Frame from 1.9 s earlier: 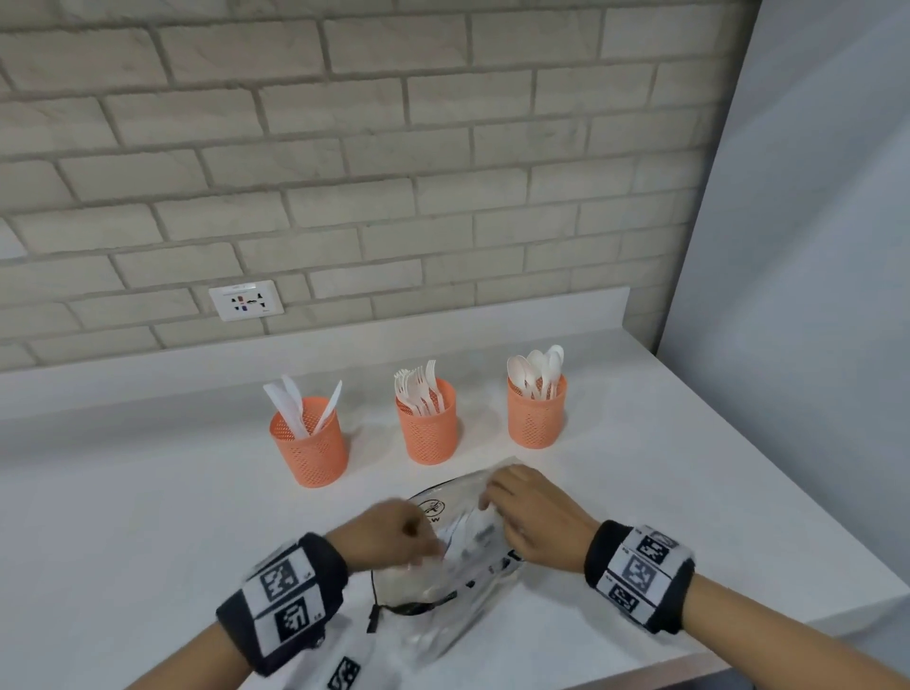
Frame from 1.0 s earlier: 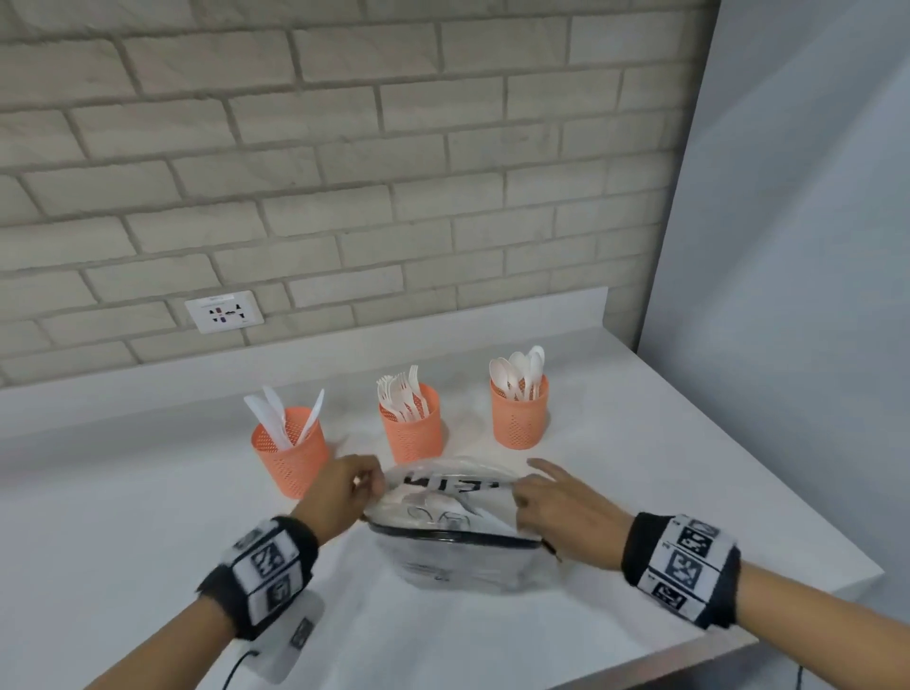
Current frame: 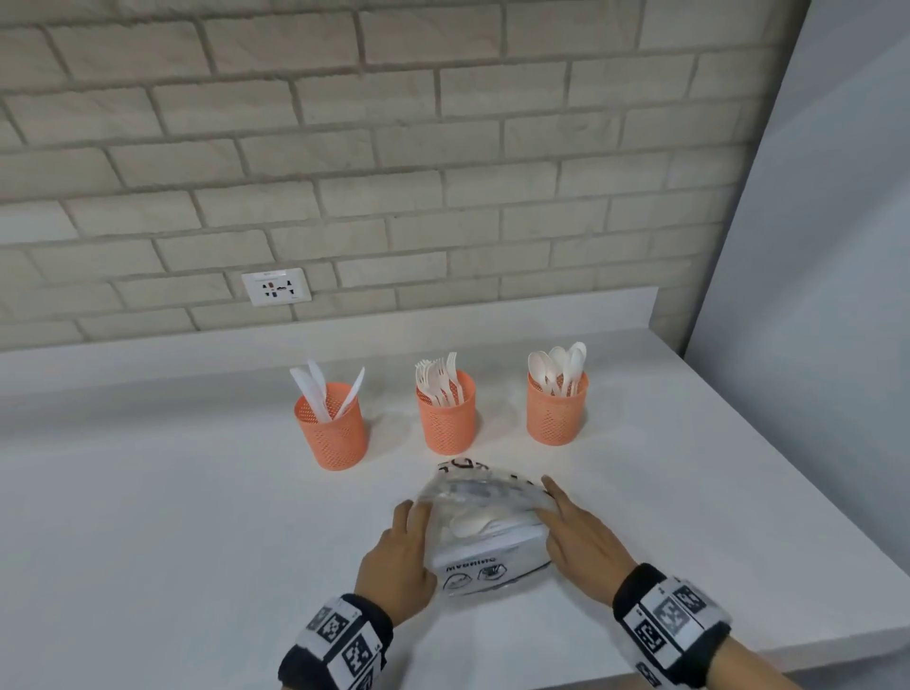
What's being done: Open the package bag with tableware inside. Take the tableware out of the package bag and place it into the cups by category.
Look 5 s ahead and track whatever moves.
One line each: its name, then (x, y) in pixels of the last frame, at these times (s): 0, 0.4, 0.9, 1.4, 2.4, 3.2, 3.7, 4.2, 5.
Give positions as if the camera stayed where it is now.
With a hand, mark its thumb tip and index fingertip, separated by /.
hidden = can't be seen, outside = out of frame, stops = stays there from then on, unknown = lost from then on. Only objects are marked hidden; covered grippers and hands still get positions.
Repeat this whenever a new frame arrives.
clear plastic zipper bag: (483, 526) (482, 521) (474, 493) (469, 502) (466, 501) (462, 517) (455, 516) (457, 523) (464, 538)
bunch of white plastic cutlery with spoons: (481, 524) (468, 516) (458, 488) (449, 495) (445, 493) (442, 512) (435, 506) (441, 497) (511, 373)
left hand: (424, 566)/(431, 503) (423, 551)/(430, 479) (417, 523)/(429, 445) (406, 522)/(421, 450) (405, 512)/(418, 462) (401, 532)/(407, 474) (394, 532)/(398, 475) (401, 533)/(399, 477) (444, 445)/(479, 461)
right hand: (558, 535)/(522, 497) (496, 534)/(476, 480) (472, 508)/(475, 474) (459, 524)/(452, 484) (445, 526)/(449, 498) (439, 548)/(441, 515) (441, 535)/(432, 507) (434, 531)/(418, 489) (485, 366)/(486, 364)

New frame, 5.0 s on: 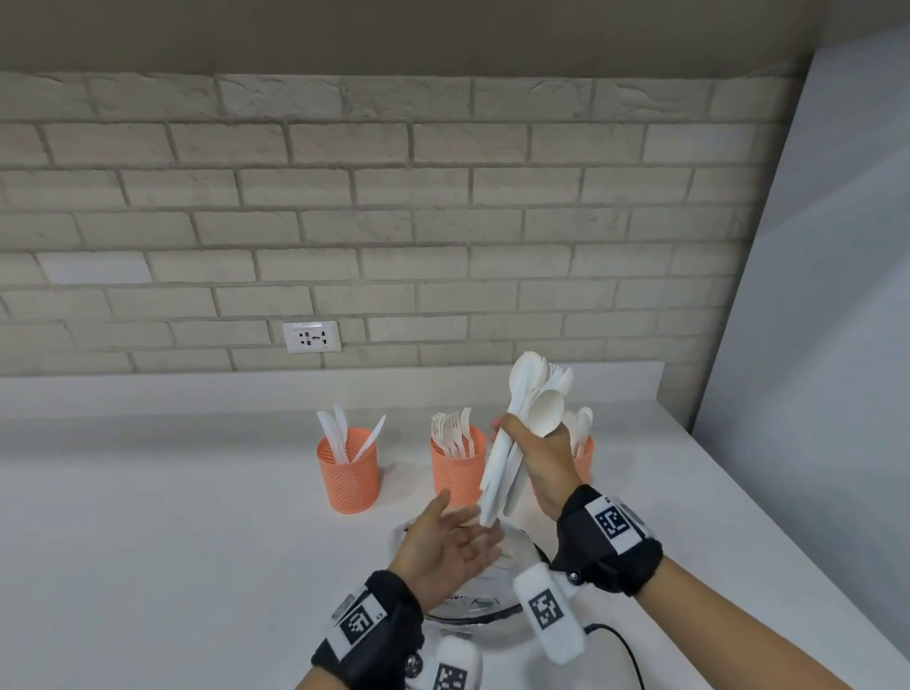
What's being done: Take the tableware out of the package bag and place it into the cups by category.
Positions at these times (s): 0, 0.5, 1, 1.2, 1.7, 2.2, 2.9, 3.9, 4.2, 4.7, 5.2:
bunch of white plastic cutlery with spoons: (520, 427) (493, 443) (497, 444) (505, 448) (498, 463) (507, 463) (499, 461) (507, 494) (512, 477) (498, 471) (501, 470)
bunch of white plastic knives: hidden hidden hidden hidden hidden (445, 421) (441, 388) (451, 376) (398, 367) (459, 414) (461, 412)
left hand: (455, 490)/(486, 509) (483, 478)/(524, 482) (490, 481)/(518, 490) (468, 469)/(478, 481) (474, 426)/(475, 417) (422, 375)/(426, 382) (469, 380)/(475, 391) (449, 351)/(459, 367) (412, 351)/(419, 361) (493, 423)/(487, 428) (494, 421)/(475, 431)
right hand: (497, 419)/(498, 418) (465, 460)/(485, 425) (460, 459)/(472, 446) (465, 459)/(474, 446) (463, 484)/(471, 470) (473, 480)/(482, 469) (491, 497)/(492, 481) (497, 533)/(489, 511) (503, 513)/(499, 486) (494, 502)/(498, 486) (496, 505)/(495, 482)

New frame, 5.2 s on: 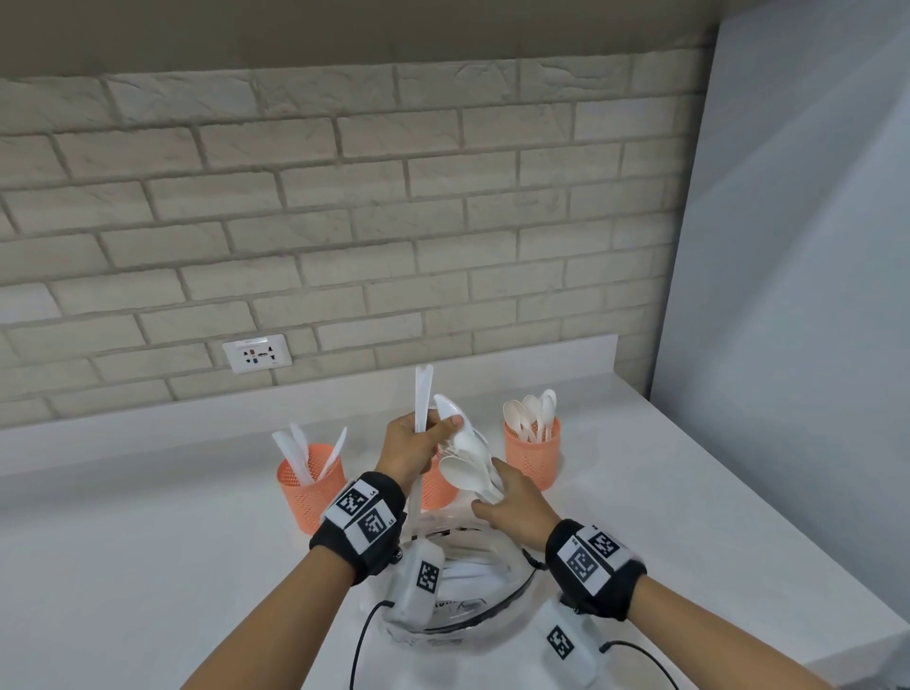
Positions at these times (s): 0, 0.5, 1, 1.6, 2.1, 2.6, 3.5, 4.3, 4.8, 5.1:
bunch of white plastic cutlery with spoons: (472, 467) (473, 473) (472, 487) (489, 479) (482, 472) (481, 470) (476, 469) (490, 490) stops
bunch of white plastic knives: (422, 415) (426, 416) (361, 387) (384, 468) (268, 398) (288, 425) (299, 458) stops
bunch of white plastic forks: hidden hidden hidden hidden hidden hidden hidden (453, 460) (434, 459) (412, 437)
left hand: (458, 419)/(440, 432) (461, 416)/(439, 433) (361, 370)/(370, 376) (406, 441)/(408, 468) (291, 366)/(288, 399) (311, 404)/(314, 429) (438, 441)/(443, 450) (450, 448)/(444, 456) (440, 450)/(453, 457) (423, 420)/(431, 434)
right hand: (471, 503)/(468, 479) (468, 506)/(463, 475) (467, 524)/(459, 499) (464, 489)/(465, 492) (462, 468)/(453, 463) (457, 480)/(446, 472) (451, 475)/(447, 476) (470, 482)/(457, 491) (469, 481)/(452, 486) (473, 486)/(456, 501)

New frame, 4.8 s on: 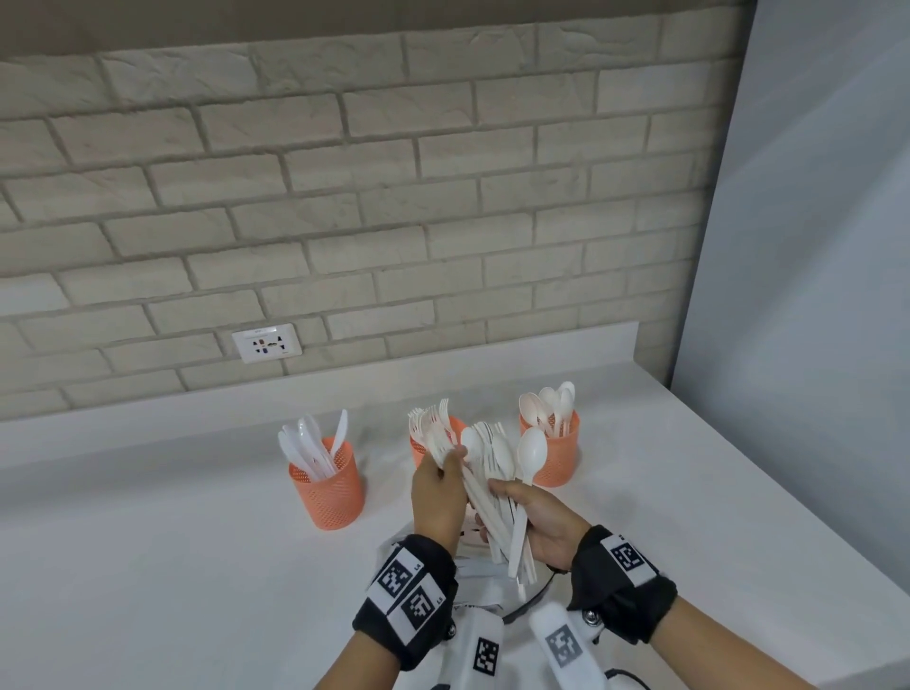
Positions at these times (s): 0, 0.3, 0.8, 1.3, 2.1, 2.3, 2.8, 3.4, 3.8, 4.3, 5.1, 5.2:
bunch of white plastic cutlery with spoons: (509, 491) (509, 493) (517, 499) (510, 493) (507, 496) (504, 497) (517, 510) (520, 508) (512, 506) (508, 493) (504, 486) (505, 484)
bunch of white plastic forks: (448, 458) (425, 436) (468, 462) (446, 466) (401, 449) (426, 439) (475, 456) (432, 453) (438, 455) (440, 467) (459, 444) (460, 442)
left hand: (454, 449)/(468, 456) (436, 418)/(444, 433) (482, 463)/(481, 477) (476, 469)/(479, 465) (397, 425)/(431, 449) (449, 432)/(452, 453) (497, 456)/(492, 488) (445, 447)/(454, 444) (463, 449)/(474, 463) (473, 466)/(472, 486) (470, 451)/(461, 481) (475, 442)/(471, 477)
right hand: (485, 481)/(467, 486) (489, 486)/(471, 502) (486, 497)/(470, 501) (478, 480)/(464, 491) (478, 491)/(473, 495) (474, 501)/(467, 497) (480, 538)/(470, 530) (491, 471)/(462, 487) (484, 475)/(468, 505) (489, 457)/(470, 477) (465, 496)/(465, 494) (469, 489)/(468, 496)

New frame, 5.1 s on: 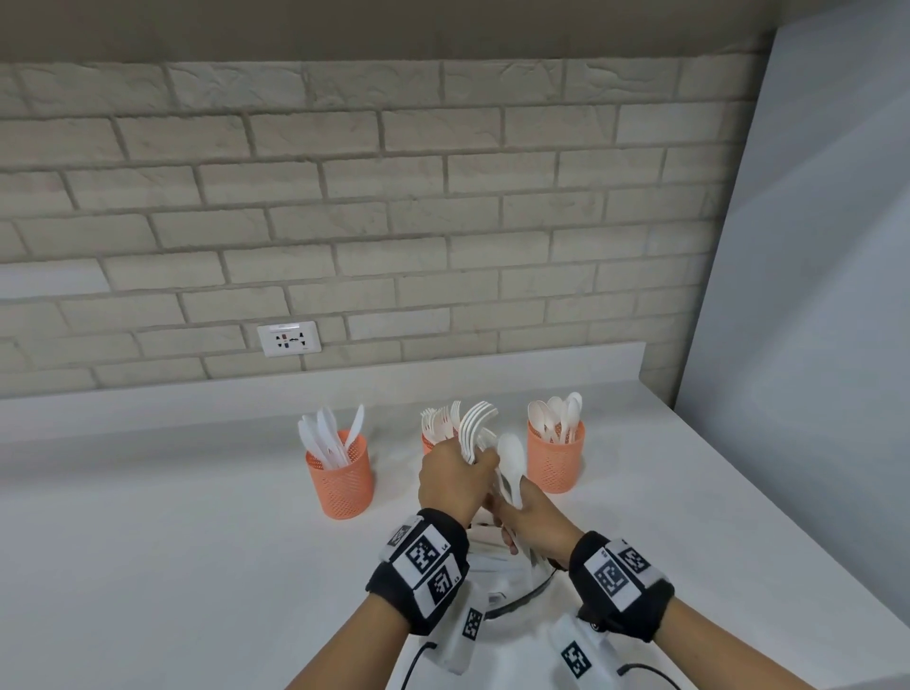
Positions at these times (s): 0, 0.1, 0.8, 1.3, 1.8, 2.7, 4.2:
bunch of white plastic cutlery with spoons: (513, 481) (514, 479) (516, 505) (505, 527) (493, 507) (489, 488) (516, 489)
bunch of white plastic forks: (473, 438) (475, 436) (448, 467) (464, 455) (435, 449) (447, 446) (453, 463)
left hand: (483, 446)/(474, 471) (489, 438)/(484, 469) (484, 457)/(483, 479) (519, 482)/(517, 466) (482, 457)/(470, 448) (490, 429)/(478, 438) (485, 459)/(489, 474)
right hand: (477, 487)/(476, 486) (480, 482)/(478, 489) (471, 496)/(464, 505) (470, 561)/(475, 562) (466, 515)/(471, 495) (471, 495)/(477, 464) (499, 476)/(484, 486)

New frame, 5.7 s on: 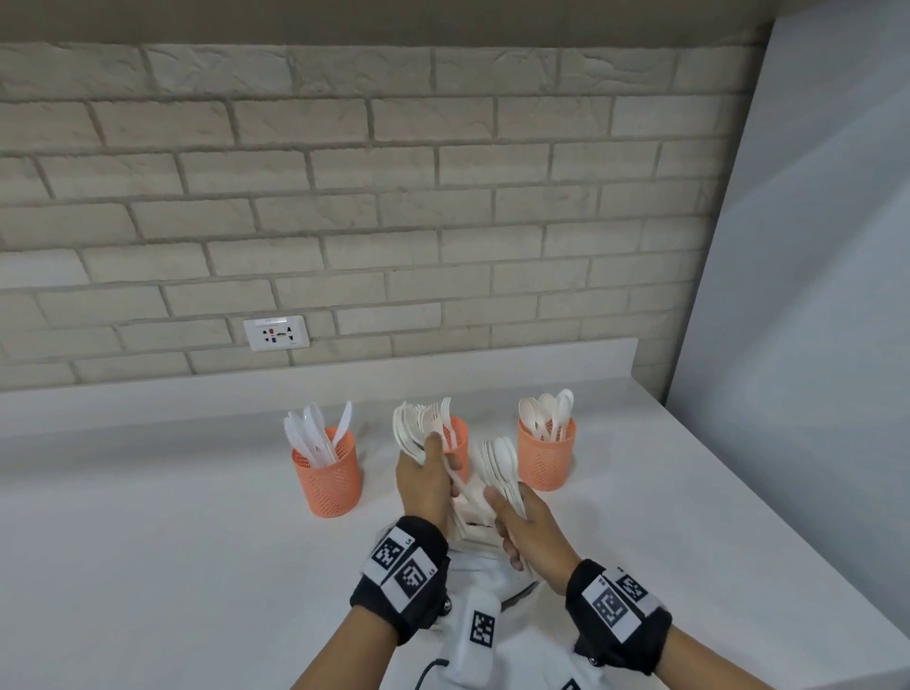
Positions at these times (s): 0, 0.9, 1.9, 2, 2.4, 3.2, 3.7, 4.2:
bunch of white plastic cutlery with spoons: (503, 484) (521, 465) (611, 400) (609, 396) (587, 382) (564, 396) (549, 406) (549, 406)
bunch of white plastic forks: (415, 441) (480, 454) (444, 389) (449, 401) (442, 419) stops
left hand: (435, 437)/(453, 451) (508, 458)/(510, 480) (467, 384)/(460, 388) (466, 397)/(457, 385) (458, 404)/(471, 403) unknown
right hand: (484, 485)/(486, 494) (494, 476)/(491, 481) (584, 396)/(591, 413) (583, 392)/(588, 409) (562, 375)/(563, 391) unknown

